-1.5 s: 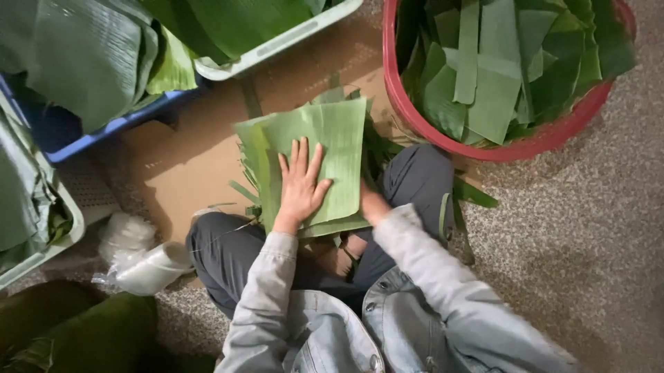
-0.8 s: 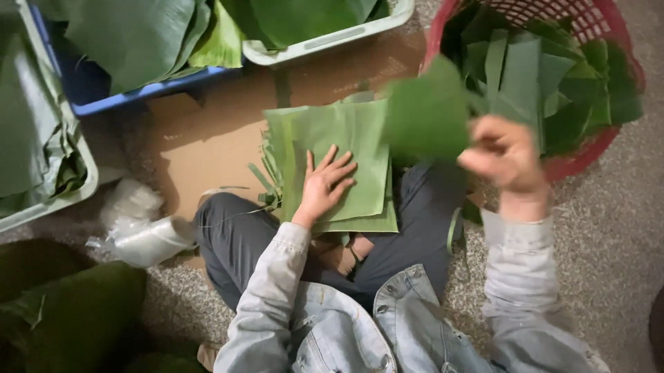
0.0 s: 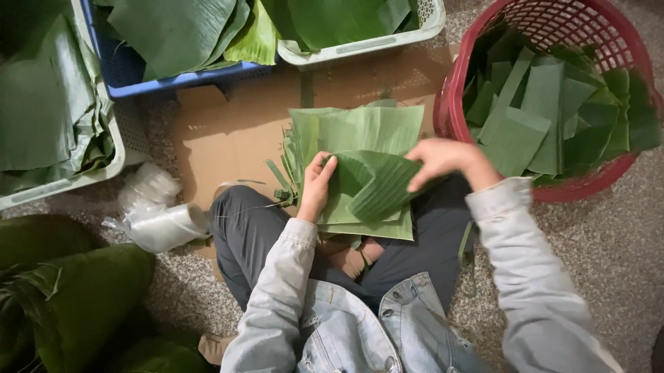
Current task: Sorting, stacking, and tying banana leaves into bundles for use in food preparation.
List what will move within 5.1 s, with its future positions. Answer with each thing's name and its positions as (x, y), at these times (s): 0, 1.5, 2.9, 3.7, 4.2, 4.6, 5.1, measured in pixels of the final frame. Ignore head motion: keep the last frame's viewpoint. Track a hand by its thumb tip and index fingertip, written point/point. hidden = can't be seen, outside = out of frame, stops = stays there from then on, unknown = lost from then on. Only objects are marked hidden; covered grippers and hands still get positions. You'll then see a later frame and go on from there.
dark green banana leaf piece: (379, 184) (363, 160) (371, 163) (363, 180) (366, 178) (358, 170) (367, 168)
left hand: (335, 159)/(337, 162) (370, 181)/(376, 161) (363, 194)/(369, 170) (346, 173)/(333, 143) (357, 175)/(356, 166) (333, 169)/(329, 136) (354, 181)/(351, 153)
right hand: (412, 187)/(405, 166) (385, 182)/(383, 166) (400, 152)/(399, 145) (372, 174)/(374, 153) (380, 170)/(378, 166) (374, 149)/(373, 143) (365, 143)/(388, 145)

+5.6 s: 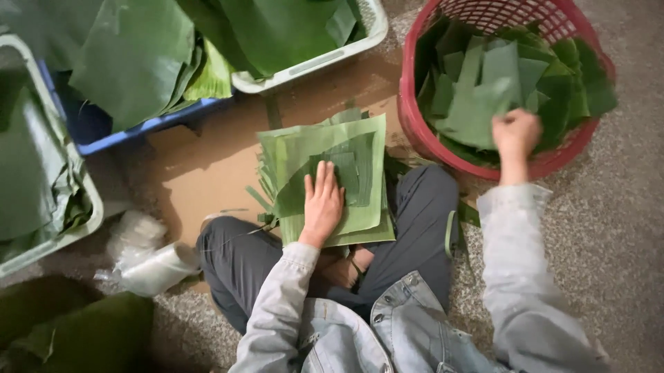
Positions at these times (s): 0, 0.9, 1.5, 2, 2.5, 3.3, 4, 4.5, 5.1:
rectangular green banana leaf piece: (477, 114) (323, 165) (338, 176) (336, 170) (345, 171) (300, 169) stops
large ribbed banana leaf piece: (504, 73) (504, 73) (504, 73) (504, 73) (516, 90) (348, 201) (361, 183) (358, 214) (354, 235)
left hand: (344, 188)/(332, 168) (349, 197)/(345, 191) (286, 184)/(285, 168) (344, 201)/(351, 177) (344, 201)/(350, 178) (302, 186)/(331, 175) (335, 204)/(330, 203) (330, 199)/(328, 200) (336, 205)/(334, 210)
right hand: (499, 122)/(503, 126) (362, 180)/(338, 165) (357, 197)/(343, 181) (383, 182)/(377, 168) (488, 153)/(480, 142) (434, 195)/(426, 184) (398, 197)/(394, 185) (403, 197)/(402, 199) (357, 211)/(364, 197)

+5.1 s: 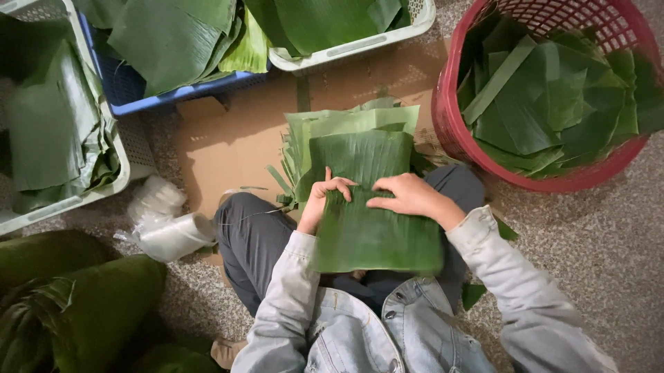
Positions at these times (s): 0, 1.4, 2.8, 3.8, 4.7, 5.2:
large ribbed banana leaf piece: (379, 228) (372, 123) (354, 164) (358, 167) (352, 164) (352, 164)
roll of white plastic twine: (176, 236) (176, 236) (176, 236) (176, 236) (210, 241) (163, 258)
white plastic-wrapped bundle: (156, 201) (156, 201) (156, 201) (156, 201) (170, 207) (145, 229)
left hand: (352, 194)/(349, 199) (309, 171)/(339, 158) (316, 170)/(303, 169) (322, 162)/(315, 167) (184, 225)/(174, 234) (112, 259)/(123, 264)
right hand: (373, 203)/(381, 189) (386, 160)/(402, 134) (380, 142)/(377, 129) (333, 188)/(330, 169) (325, 185)/(315, 163) (325, 183)/(315, 161)

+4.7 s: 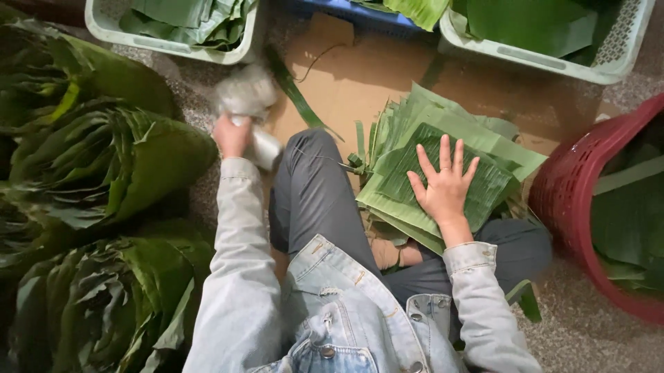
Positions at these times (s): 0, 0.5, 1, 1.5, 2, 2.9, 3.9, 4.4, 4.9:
roll of white plastic twine: (259, 147) (236, 137) (235, 128) (237, 164) (157, 134) (252, 164) stops
white plastic-wrapped bundle: (245, 93) (234, 100) (234, 90) (235, 114) (203, 75) (229, 100) stops
strand of white plastic twine: hidden hidden hidden (189, 172) (56, 190) (88, 248) (354, 168) (343, 191) (432, 139)
left hand: (245, 118)/(231, 119) (195, 109)/(200, 119) (266, 155)/(256, 163) (146, 116)/(159, 120) (16, 175)/(37, 164) outside (298, 148)/(304, 144) (288, 179)/(292, 171) (445, 138)/(448, 146)
right hand: (407, 172)/(414, 146) (407, 170)/(414, 144) (408, 167)/(416, 141) (410, 168)/(418, 143) (410, 168)/(420, 140) (410, 164)/(420, 138) (410, 162)/(420, 137) (411, 163)/(420, 138) (424, 170)/(437, 153)

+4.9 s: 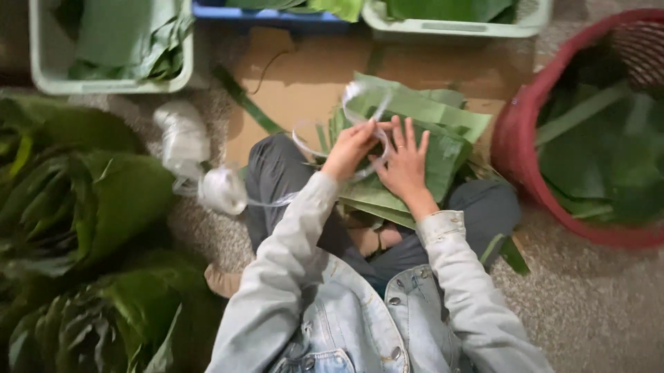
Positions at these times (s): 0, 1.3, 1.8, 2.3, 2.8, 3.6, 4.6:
strand of white plastic twine: (363, 124) (385, 130) (393, 117) (398, 119) (403, 119) (398, 120) (373, 153)
gold-handled scissors: hidden hidden hidden (518, 260) (378, 248) (323, 200) (398, 224)
left hand: (373, 120)/(381, 128) (398, 155)/(397, 157) (408, 154)/(404, 155) (406, 144)/(410, 152) (413, 151)/(412, 156) (411, 148)/(410, 158) (386, 170)/(392, 183)
right hand: (371, 155)/(378, 137) (502, 240)/(492, 237) (493, 263)/(506, 248) (515, 272)/(520, 274) (366, 257)/(376, 246) (336, 233)/(342, 225) (396, 234)/(387, 243)

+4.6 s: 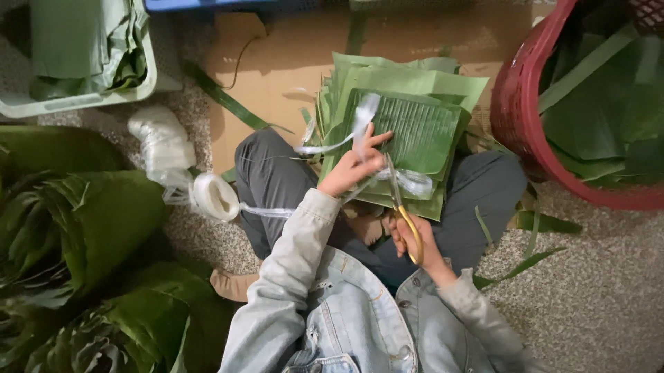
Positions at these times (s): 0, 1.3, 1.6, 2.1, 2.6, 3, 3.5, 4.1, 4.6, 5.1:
strand of white plastic twine: (363, 140) (380, 151) (380, 152) (371, 150) (370, 153) (364, 152) (363, 153) (376, 161) (385, 164) (369, 154)
gold-handled scissors: (400, 209) (397, 199) (395, 197) (397, 200) (389, 205) (388, 207) (388, 207) (397, 198) (415, 209) (507, 235)
left hand: (380, 157)/(388, 169) (385, 176)/(387, 173) (383, 177)/(382, 180) (382, 174)/(384, 174) (379, 180)/(390, 168) (378, 183)/(387, 172) (377, 182)/(392, 162) (381, 180)/(393, 176) (380, 185)/(388, 191) (372, 173)/(383, 175)
right hand: (399, 220)/(391, 230) (398, 200)/(386, 216) (392, 202)/(381, 213) (405, 200)/(394, 226) (416, 195)/(401, 230) (410, 197)/(401, 233) (410, 197)/(402, 233) (427, 197)/(386, 229) (447, 208)/(416, 244) (485, 243)/(501, 238)

